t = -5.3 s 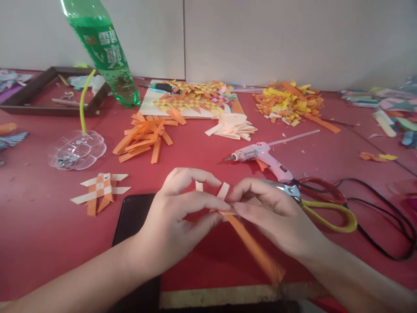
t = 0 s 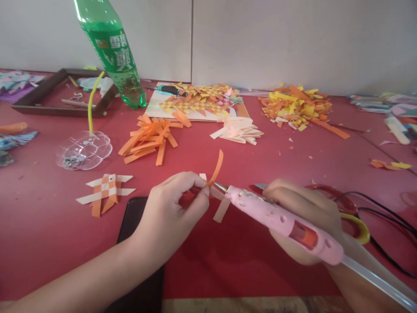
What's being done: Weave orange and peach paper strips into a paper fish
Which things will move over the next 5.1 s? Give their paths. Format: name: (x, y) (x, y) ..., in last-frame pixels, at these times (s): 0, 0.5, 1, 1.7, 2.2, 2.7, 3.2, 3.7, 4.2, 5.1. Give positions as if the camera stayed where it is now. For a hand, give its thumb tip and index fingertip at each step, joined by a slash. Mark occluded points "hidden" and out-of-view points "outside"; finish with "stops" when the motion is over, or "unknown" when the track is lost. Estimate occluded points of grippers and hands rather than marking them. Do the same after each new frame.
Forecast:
pink hot glue gun: (284, 223) (284, 224) (284, 224) (284, 225) (294, 230) (280, 186) (272, 163) stops
orange and peach woven strip piece: (209, 184) (210, 184) (210, 184) (208, 183) (209, 181) (207, 178) (201, 174) (202, 176) (208, 180) (224, 203)
peach paper strip: (222, 208) (222, 208) (222, 208) (222, 208) (222, 208) (222, 208) (222, 208) (222, 208) (229, 209) (244, 209)
left hand: (199, 192)/(205, 198) (199, 193)/(204, 198) (200, 192)/(204, 197) (202, 191)/(206, 200) (207, 185)/(206, 198) (205, 180)/(205, 193) (201, 175)/(202, 190) (204, 177)/(203, 189) (205, 181)/(206, 195) (222, 201)/(224, 214)

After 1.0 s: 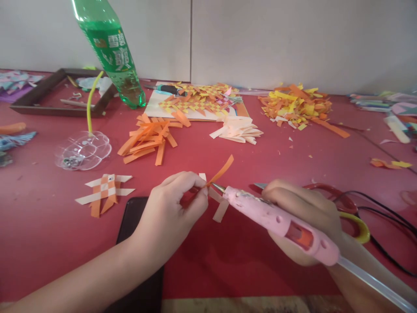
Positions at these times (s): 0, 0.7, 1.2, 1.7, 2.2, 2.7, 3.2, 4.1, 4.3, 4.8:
pink hot glue gun: (284, 224) (284, 224) (294, 229) (280, 186) (272, 162) stops
orange and peach woven strip piece: (209, 183) (208, 183) (208, 181) (206, 178) (200, 174) (202, 175) (207, 179) (224, 202) (225, 202) (224, 199)
peach paper strip: (222, 208) (222, 208) (222, 208) (222, 208) (222, 208) (222, 208) (228, 209) (243, 208) (247, 207) (241, 189)
left hand: (199, 192)/(204, 197) (202, 190)/(205, 200) (207, 185)/(206, 198) (205, 179)/(204, 193) (201, 175)/(201, 189) (203, 176)/(202, 189) (204, 181)/(205, 194) (222, 200)/(223, 214) (222, 201)/(228, 215) (220, 200)/(224, 212)

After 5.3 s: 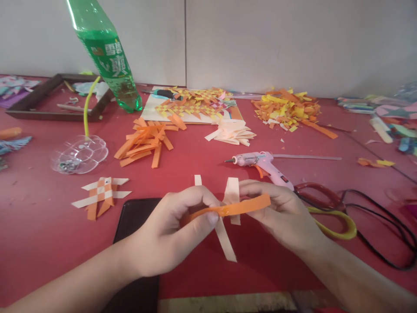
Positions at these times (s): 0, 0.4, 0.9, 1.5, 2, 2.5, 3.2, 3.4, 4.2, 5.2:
orange and peach woven strip piece: (223, 210) (222, 208) (223, 212) (223, 212) (214, 199) (212, 196) (211, 196) (213, 198) (213, 198) (226, 207)
peach paper strip: (233, 191) (236, 185) (241, 187) (245, 188) (249, 187) (248, 190) (246, 190) (243, 192) (246, 190) (240, 212)
left hand: (219, 211)/(221, 224) (218, 212)/(221, 220) (217, 213)/(221, 224) (217, 212)/(221, 223) (208, 203)/(211, 214) (203, 201)/(207, 213) (204, 201)/(208, 212) (205, 202)/(209, 213) (206, 203)/(210, 213) (217, 211)/(224, 223)
right hand: (241, 204)/(235, 200) (244, 193)/(240, 189) (245, 198)/(240, 198) (247, 197)/(245, 198) (253, 189)/(250, 187) (251, 192)/(251, 195) (250, 193)/(249, 196) (247, 194)/(246, 199) (251, 193)/(248, 197) (239, 204)/(246, 221)

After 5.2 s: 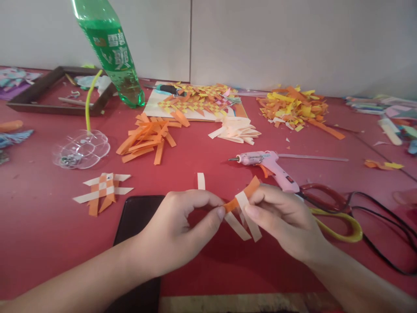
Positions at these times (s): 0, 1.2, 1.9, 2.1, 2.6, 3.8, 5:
orange and peach woven strip piece: (230, 207) (230, 207) (228, 209) (229, 208) (232, 211) (237, 215) (230, 208)
peach paper strip: (247, 213) (238, 203) (236, 205) (237, 205) (240, 213) (241, 224) (237, 221)
left hand: (221, 210)/(228, 222) (222, 210)/(233, 220) (221, 211)/(236, 216) (221, 210)/(232, 217) (224, 213)/(232, 223) (231, 220)/(234, 226) (230, 210)/(231, 222)
right hand: (244, 204)/(251, 222) (239, 204)/(246, 206) (239, 208)/(240, 206) (241, 210)/(241, 207) (237, 208)/(243, 221) (232, 220)/(241, 230) (233, 217)/(245, 230)

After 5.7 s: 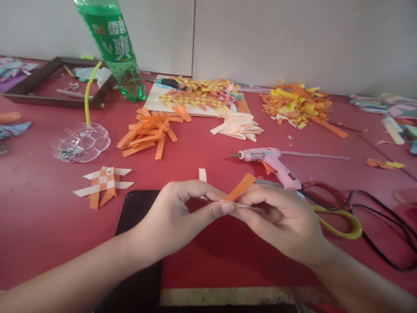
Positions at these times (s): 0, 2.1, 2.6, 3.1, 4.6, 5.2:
pink hot glue gun: (270, 160) (288, 205) hidden hidden (256, 194) (256, 195)
orange and peach woven strip piece: (230, 200) (214, 198) stops
peach paper strip: (239, 205) (225, 187) (225, 188) (224, 190) (225, 187) (225, 187)
left hand: (234, 206)/(232, 206) (197, 198)/(219, 206) (184, 196)/(212, 204) (200, 185)/(202, 193) (188, 206)/(205, 210) (189, 205)/(205, 208)
right hand: (238, 209)/(243, 214) (276, 209)/(286, 215) unknown

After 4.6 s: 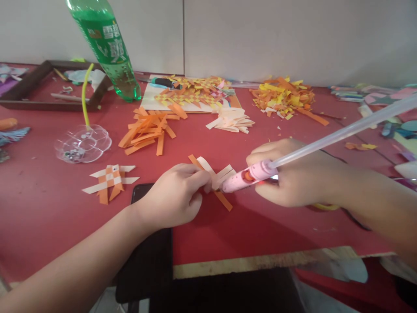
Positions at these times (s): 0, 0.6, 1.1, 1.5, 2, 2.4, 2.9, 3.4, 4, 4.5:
pink hot glue gun: (250, 176) (250, 177) (268, 133) (259, 142) stops
peach paper strip: (223, 174) (223, 174) (223, 174) (223, 173) hidden hidden hidden hidden hidden (226, 182)
peach paper strip: (206, 167) (206, 167) (206, 167) (206, 167) (204, 165) (208, 155) (226, 165) (230, 158) (223, 171) (222, 173)
left hand: (191, 193)/(207, 196) (192, 193)/(206, 194) (193, 192)/(209, 196) (196, 186)/(210, 188) (196, 186)/(208, 195) (202, 160)/(198, 153) (212, 169)/(207, 169) (209, 170)/(200, 164) (211, 187)/(206, 185) (199, 186)/(212, 193)
right hand: (265, 179)/(280, 181) (266, 177)/(274, 187) (279, 144)/(289, 147) (261, 146)/(270, 154) (203, 160)/(209, 167) (211, 158)/(211, 160) (219, 169)/(219, 170) (220, 167)/(225, 151) (223, 181)/(216, 184) (226, 184)/(216, 188)

